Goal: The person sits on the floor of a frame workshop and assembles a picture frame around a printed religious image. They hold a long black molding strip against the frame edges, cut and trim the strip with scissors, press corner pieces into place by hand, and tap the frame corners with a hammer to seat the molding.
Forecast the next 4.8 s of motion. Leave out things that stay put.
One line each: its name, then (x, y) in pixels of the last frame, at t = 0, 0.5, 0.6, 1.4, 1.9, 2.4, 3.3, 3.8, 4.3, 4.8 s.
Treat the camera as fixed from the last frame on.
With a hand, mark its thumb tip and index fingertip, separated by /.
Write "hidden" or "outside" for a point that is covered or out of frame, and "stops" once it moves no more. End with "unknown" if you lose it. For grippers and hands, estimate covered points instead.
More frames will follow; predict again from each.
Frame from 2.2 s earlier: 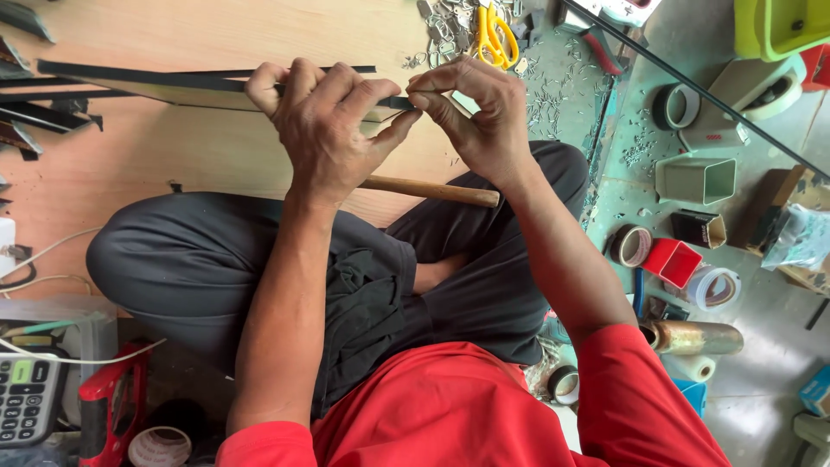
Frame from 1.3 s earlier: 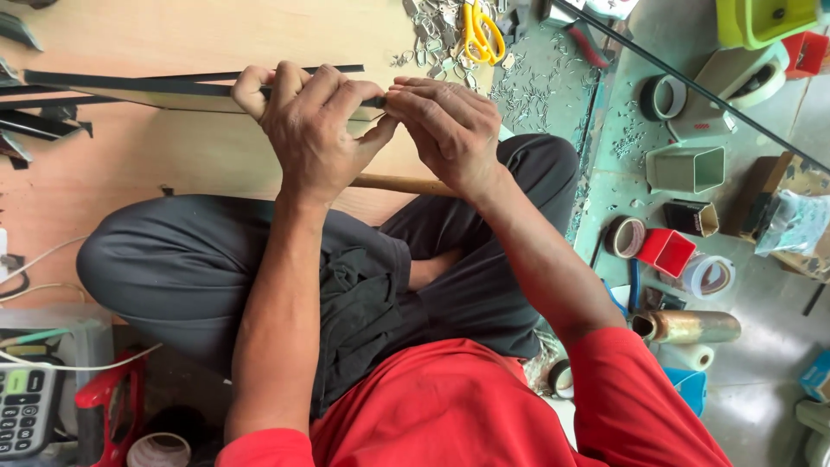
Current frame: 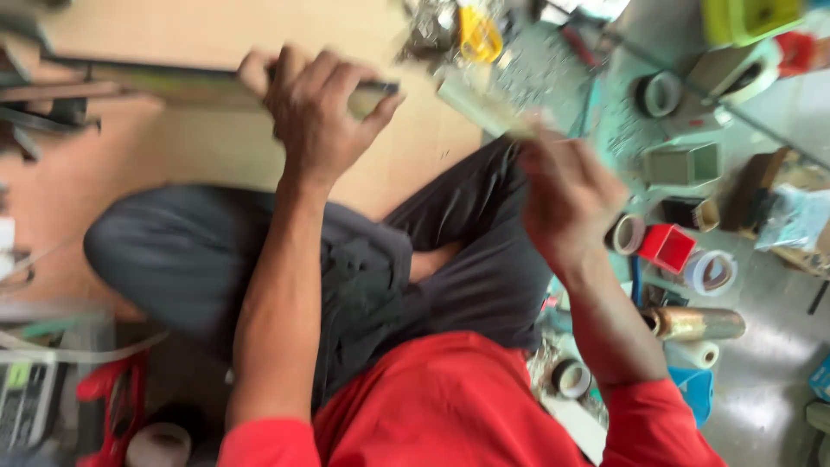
black-edged picture frame with religious print: (220, 84) (213, 85) (213, 73) (281, 56) (297, 69) (363, 77) (397, 82) (402, 81) (392, 84) (362, 87)
wooden-handled hammer: (499, 119) (459, 111) (483, 116) (412, 204) stops
left hand: (395, 82)/(367, 73) (398, 90)/(370, 74) (392, 96)/(368, 72) (235, 67)/(196, 48) (165, 65)/(157, 62) (259, 72)/(236, 66) (308, 74)/(280, 56) (293, 67)/(289, 57) (280, 65)/(256, 17) (272, 69)/(263, 55)
right hand: (541, 157)/(532, 120) (508, 154)/(503, 112) (520, 165)/(518, 124) (393, 184)/(394, 185) (513, 97)/(524, 86) (503, 90)/(506, 83) (537, 72)/(538, 64) (548, 65)/(537, 66) (625, 32)/(625, 20) (352, 23)/outside

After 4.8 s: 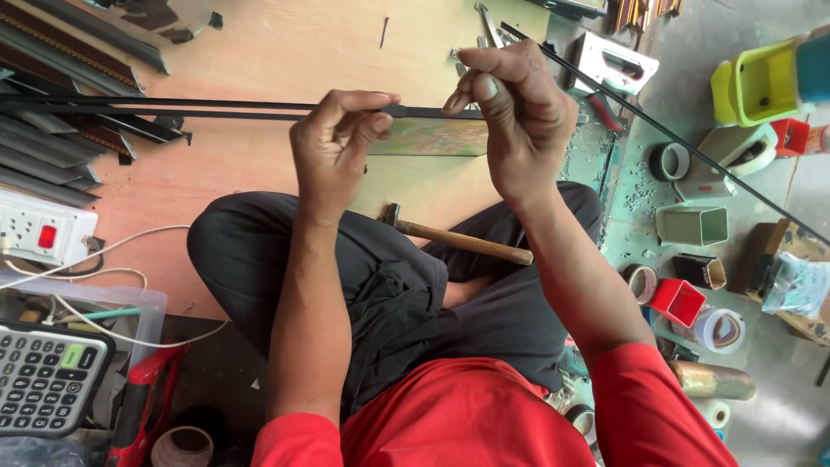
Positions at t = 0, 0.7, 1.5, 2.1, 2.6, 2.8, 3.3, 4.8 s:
black-edged picture frame with religious print: (454, 131) (457, 132) (470, 133) (470, 130) (467, 125) (465, 120) (463, 126) (347, 130)
wooden-handled hammer: (454, 239) (454, 239) (454, 239) (454, 239) (462, 227) (475, 195) (464, 138) (465, 216)
left hand: (389, 113)/(384, 102) (392, 115)/(387, 102) (396, 123)/(394, 117) (386, 114)/(381, 110) (388, 113)/(387, 107) (385, 112)/(386, 107) (389, 118)/(386, 114) (245, 99)/(254, 96)
right hand: (476, 83)/(466, 60) (410, 101)/(418, 96) (402, 127)/(395, 113) (416, 159)/(400, 126) (462, 237)/(455, 218) (496, 233)/(489, 204) (513, 178)/(499, 134) (467, 230)/(465, 208)

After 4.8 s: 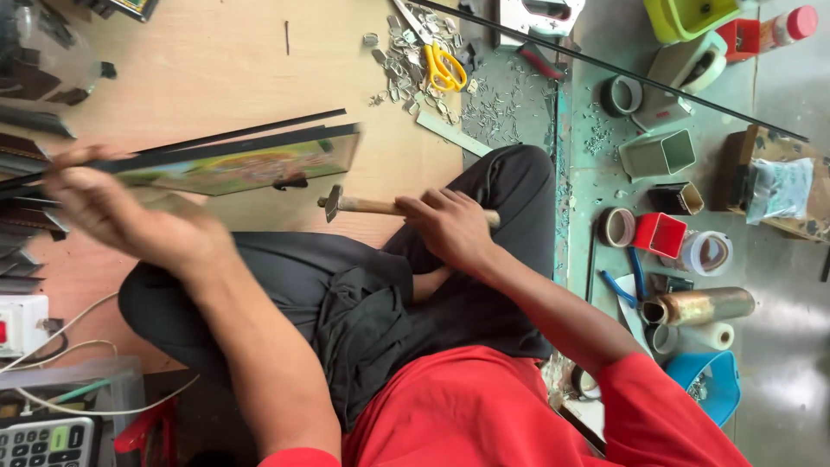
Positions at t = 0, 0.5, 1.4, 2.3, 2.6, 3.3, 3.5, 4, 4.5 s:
black-edged picture frame with religious print: (233, 163) (232, 148) (223, 149) (209, 151) (211, 151) (216, 163) (212, 165) (220, 162) (222, 169)
wooden-handled hammer: (402, 209) (375, 203) stops
small black corner piece: hidden hidden (361, 132) (341, 133) (343, 132) (343, 138) (340, 140) (349, 143) (358, 146)
left hand: (92, 171)/(108, 161) (240, 124)/(244, 87) (370, 142)/(311, 137) (356, 147)/(335, 114) (339, 136)/(337, 122) (360, 134)/(332, 120) (361, 139)/(332, 128) (356, 146)/(339, 139) (355, 148)/(346, 142)
right hand: (407, 223)/(397, 201) (470, 66)/(454, 47) (381, 141)/(363, 118) (471, 80)/(475, 72) (489, 76)/(490, 74) (353, 131)/(354, 121) (350, 135)/(352, 125) (357, 144)/(352, 124) (372, 177)/(374, 129)

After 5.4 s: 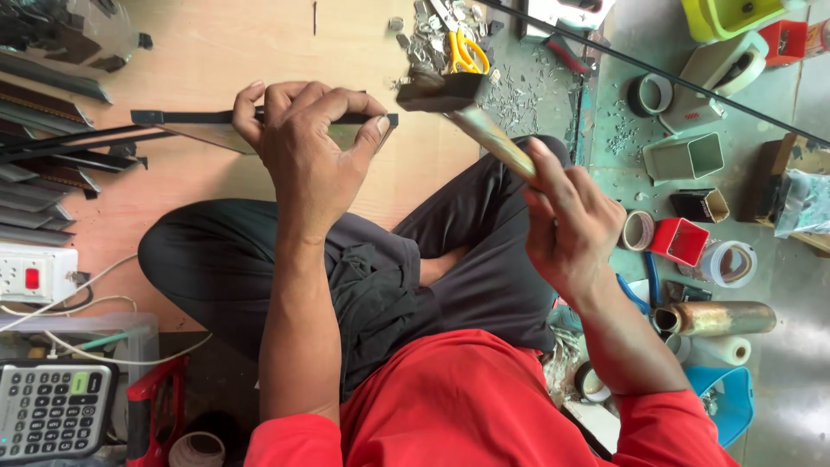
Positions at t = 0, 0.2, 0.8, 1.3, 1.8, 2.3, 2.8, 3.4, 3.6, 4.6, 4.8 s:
black-edged picture frame with religious print: (263, 131) (260, 128) (268, 127) (322, 118) (380, 114) (385, 113) (372, 117) (376, 109) (379, 108) (389, 113) (392, 109)
wooden-handled hammer: (493, 137) (503, 128) (508, 134) (434, 222) (423, 222) (423, 222) (423, 222) (423, 222) (423, 222) (415, 168) (384, 130)
small black corner piece: (390, 119) (388, 116) (392, 114) (321, 123) (264, 130) (282, 123) hidden hidden hidden hidden hidden
left hand: (391, 119)/(380, 115) (388, 117)/(375, 114) (374, 119)/(371, 108) (285, 101)/(266, 91) (281, 137)/(270, 123) (294, 126)/(276, 110) (286, 120)/(289, 107) (282, 119)/(280, 113) (286, 121)/(284, 115) (291, 126)/(284, 123) (292, 126)/(288, 121)
right hand: (527, 178)/(535, 140) (532, 174)/(526, 133) (543, 182)/(533, 147) (475, 196)/(468, 183) (488, 107)/(486, 102) (517, 86)/(521, 80) (407, 103)/(401, 98) (290, 116)/(289, 104) (295, 125)/(284, 110) (448, 198)/(433, 167) (417, 158)/(406, 119)

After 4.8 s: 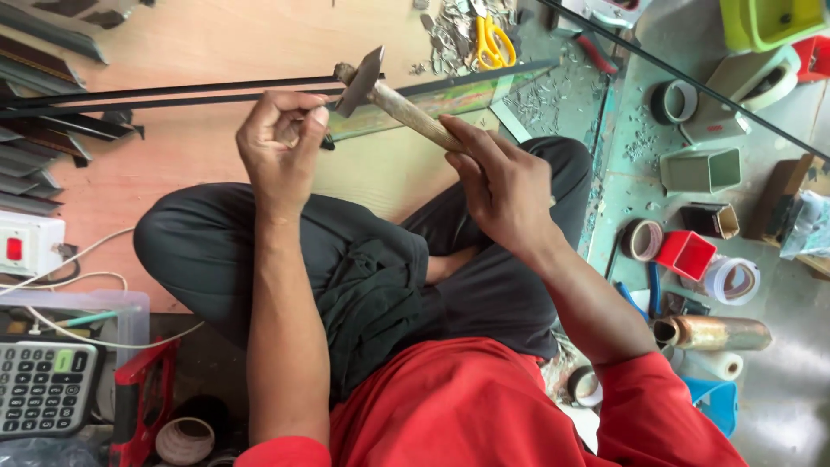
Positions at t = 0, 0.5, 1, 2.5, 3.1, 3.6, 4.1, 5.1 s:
black-edged picture frame with religious print: (428, 100) (425, 100) (420, 100) (243, 96) (242, 92) (254, 95) (263, 93) (265, 91)
wooden-handled hammer: (421, 123) (399, 121) (388, 114) (446, 190) stops
small black corner piece: hidden hidden hidden hidden (400, 82) (397, 85) (397, 84) (419, 101)
left hand: (321, 110)/(317, 104) (321, 111)/(313, 103) (309, 110)/(249, 58) (397, 94)/(362, 80) (400, 90)/(391, 48) (424, 110)/(392, 71) (409, 98)/(394, 82) (432, 108)/(405, 94)
right hand: (453, 156)/(448, 115) (437, 151)/(418, 109) (444, 148)/(425, 105) (488, 57)/(488, 58) (412, 90)/(403, 70) (501, 57)/(502, 40) (538, 100)/(541, 96) (446, 89)/(450, 83)

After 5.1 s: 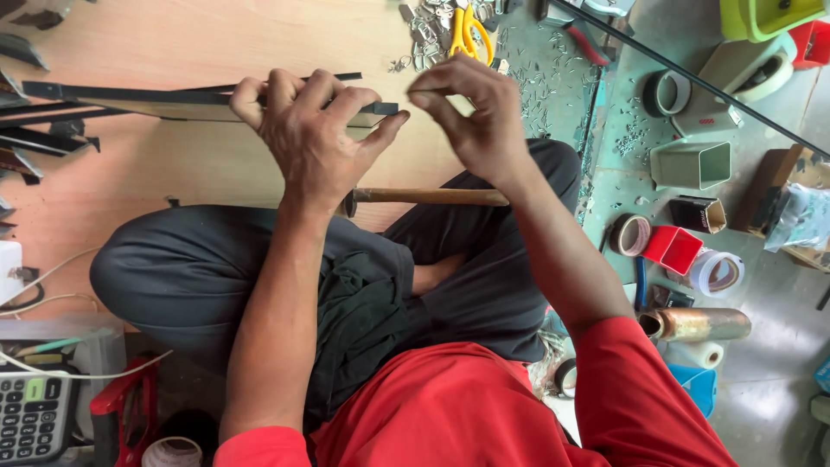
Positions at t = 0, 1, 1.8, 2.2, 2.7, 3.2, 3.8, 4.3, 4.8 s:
black-edged picture frame with religious print: (210, 104) (211, 105) (213, 109) (218, 109) (212, 96) (226, 103) (391, 76) (424, 86) (418, 87)
wooden-handled hammer: (423, 196) (423, 196) (484, 133) (508, 146) (530, 143) (445, 189) (424, 189) stops
small black corner piece: (386, 109) (394, 112) (393, 111) (394, 111) (391, 102) (388, 102) (263, 85) (318, 96) (317, 105)
left hand: (402, 116)/(371, 102) (392, 114)/(383, 107) (393, 111)/(384, 111) (388, 119)/(380, 112) (376, 115)/(376, 98) (370, 120)/(372, 98) (272, 94)/(250, 76) (315, 99)/(306, 86) (318, 113)/(308, 97)
right hand: (415, 97)/(419, 90) (405, 148)/(412, 97) (510, 166)/(513, 126) (534, 175)/(533, 134) (548, 156)/(561, 123) (455, 199)/(452, 185) (509, 92)/(515, 88) (542, 69)/(551, 78) (324, 104)/(328, 90)

